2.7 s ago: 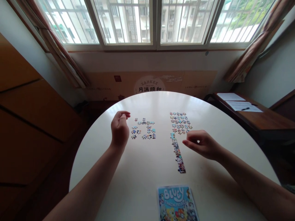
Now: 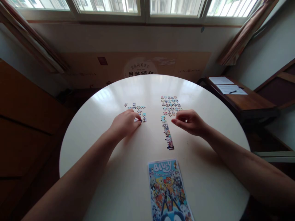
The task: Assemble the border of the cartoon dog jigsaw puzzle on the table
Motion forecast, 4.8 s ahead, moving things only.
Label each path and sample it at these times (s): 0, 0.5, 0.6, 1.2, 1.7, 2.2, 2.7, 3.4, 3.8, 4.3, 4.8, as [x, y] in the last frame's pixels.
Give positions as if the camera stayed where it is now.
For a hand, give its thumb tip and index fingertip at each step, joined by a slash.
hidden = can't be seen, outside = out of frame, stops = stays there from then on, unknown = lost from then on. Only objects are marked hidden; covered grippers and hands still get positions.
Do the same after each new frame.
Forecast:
navy, white and orange edge puzzle piece: [141, 121] [141, 123] [144, 124] [122, 108] [135, 137] [133, 139] stops
blue and orange edge puzzle piece: [127, 117] [127, 117] [127, 117] [127, 117] [127, 117] [127, 117] [128, 118] [143, 116] [155, 127] [162, 141] [168, 145]
left hand: [140, 123]/[141, 122] [141, 125]/[141, 126] [143, 126]/[142, 126] [125, 109]/[120, 110] [138, 133]/[137, 134] [125, 118]/[127, 116] [128, 120]/[130, 119] [143, 118]/[144, 112] [157, 130]/[153, 127] [163, 140]/[164, 143] [165, 146]/[166, 148]
right hand: [172, 121]/[184, 126] [173, 119]/[185, 125] [173, 120]/[184, 125] [171, 122]/[182, 127] [171, 123]/[182, 128] [171, 123]/[182, 128] [170, 124]/[181, 129] [172, 122]/[183, 127] [177, 135]/[174, 136] [176, 146]/[172, 148] [175, 147]/[172, 150]

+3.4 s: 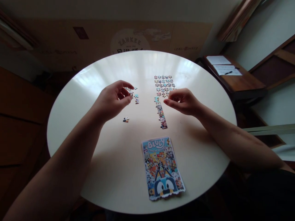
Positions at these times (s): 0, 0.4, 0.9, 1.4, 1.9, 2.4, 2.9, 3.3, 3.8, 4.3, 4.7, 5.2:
blue and orange edge puzzle piece: [131, 96] [145, 107] [154, 121] [159, 125] [159, 126] [160, 126] [156, 129] stops
mostly black edge puzzle piece: [118, 90] [118, 90] [118, 90] [118, 90] [118, 90] [118, 90] [118, 90] [118, 90] [118, 90] [121, 96] [122, 97] [118, 93]
left hand: [132, 98]/[133, 92] [148, 110]/[144, 108] [154, 121]/[156, 123] [156, 126]/[158, 128] [155, 124]/[159, 126] [159, 124]/[159, 125] [130, 108]/[128, 110] [108, 104]/[108, 106] [113, 94]/[115, 93] [118, 95]/[120, 95] [119, 97]/[121, 97] [117, 93]/[116, 95]
right hand: [164, 101]/[175, 107] [169, 115]/[166, 116] [167, 125]/[163, 128] [166, 126]/[164, 129] [166, 126]/[164, 129] [166, 126]/[163, 129] [167, 126]/[166, 130] [164, 124]/[161, 126] [161, 113]/[159, 114] [160, 113]/[159, 115] stops

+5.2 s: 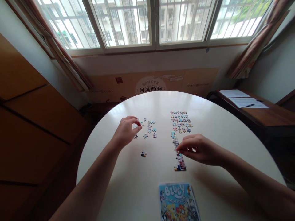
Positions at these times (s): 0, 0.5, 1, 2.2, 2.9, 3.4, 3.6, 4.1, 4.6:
mostly black edge puzzle piece: [142, 126] [155, 132] [163, 150] [167, 167] [173, 166] [173, 166] [174, 167] [171, 168] [171, 168]
left hand: [142, 127]/[141, 128] [155, 134]/[159, 132] [165, 150]/[163, 148] [163, 163]/[166, 166] [170, 163]/[171, 164] [172, 165]/[172, 168] [172, 165]/[172, 167] [167, 151]/[165, 154] [140, 153]/[143, 150]
right hand: [181, 153]/[178, 154] [181, 154]/[178, 156] [186, 162]/[178, 162] [192, 167]/[179, 173] [191, 166]/[183, 174] [191, 166]/[183, 174] [191, 166]/[182, 174] [191, 167]/[182, 174] [185, 162]/[179, 166]

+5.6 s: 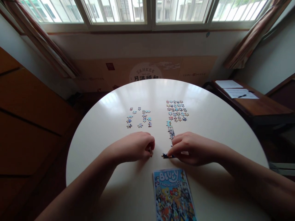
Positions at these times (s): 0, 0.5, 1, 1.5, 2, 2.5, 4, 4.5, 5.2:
navy, white and orange edge puzzle piece: [151, 153] [161, 157] [162, 156] [150, 161] [146, 155] [145, 153] [162, 155] [160, 157] [160, 157]
left hand: [149, 154]/[151, 154] [158, 158]/[160, 156] [159, 158]/[159, 157] [146, 162]/[155, 160] [143, 158]/[154, 161] [142, 154]/[154, 153] [161, 156]/[160, 155] [152, 155]/[150, 153] [156, 154]/[151, 152]
right hand: [177, 157]/[168, 160] [179, 157]/[170, 161] [178, 157]/[169, 161] [176, 158]/[169, 161] [176, 158]/[169, 162] [176, 158]/[169, 162] [179, 155]/[168, 158] [177, 151]/[176, 151] [180, 152]/[195, 146]

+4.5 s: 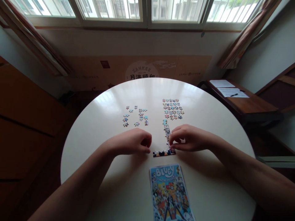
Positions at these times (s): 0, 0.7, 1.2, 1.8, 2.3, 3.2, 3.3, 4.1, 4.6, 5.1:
left hand: [149, 153]/[146, 152] [153, 152]/[147, 150] [152, 142]/[142, 142] [116, 102]/[115, 103] [113, 107]/[116, 103] [117, 112]/[122, 113] [119, 113]/[124, 113] [130, 112]/[131, 113] [136, 110]/[137, 120] [139, 113]/[136, 123]
right hand: [173, 149]/[172, 148] [175, 149]/[189, 143] [173, 139]/[188, 137] [175, 127]/[190, 130] [174, 126]/[188, 130] [174, 126]/[188, 129] [174, 126]/[188, 130] [174, 126]/[188, 130] [176, 125]/[192, 129] [176, 127]/[192, 131]

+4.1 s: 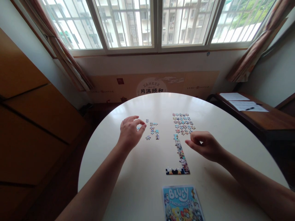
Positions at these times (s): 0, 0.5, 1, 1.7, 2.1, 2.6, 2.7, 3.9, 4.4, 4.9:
multicolored corner puzzle piece: [157, 137] [157, 137] [157, 137] [158, 144] [157, 152] [157, 157] [157, 158] [167, 171] stops
left hand: [145, 126]/[145, 126] [151, 125]/[151, 134] [153, 128]/[150, 137] [162, 145]/[164, 146] [154, 153]/[161, 149] [154, 158]/[156, 159] [154, 160]/[156, 161] [165, 172]/[167, 172] [167, 171]/[166, 170] [169, 169]/[163, 167]
right hand: [187, 142]/[203, 147] [190, 141]/[208, 147] [190, 143]/[208, 149] [188, 147]/[206, 152] [187, 148]/[204, 153] [181, 178]/[175, 174] [180, 179]/[173, 175] [180, 182]/[176, 181] [180, 181]/[176, 181] [186, 149]/[192, 153]

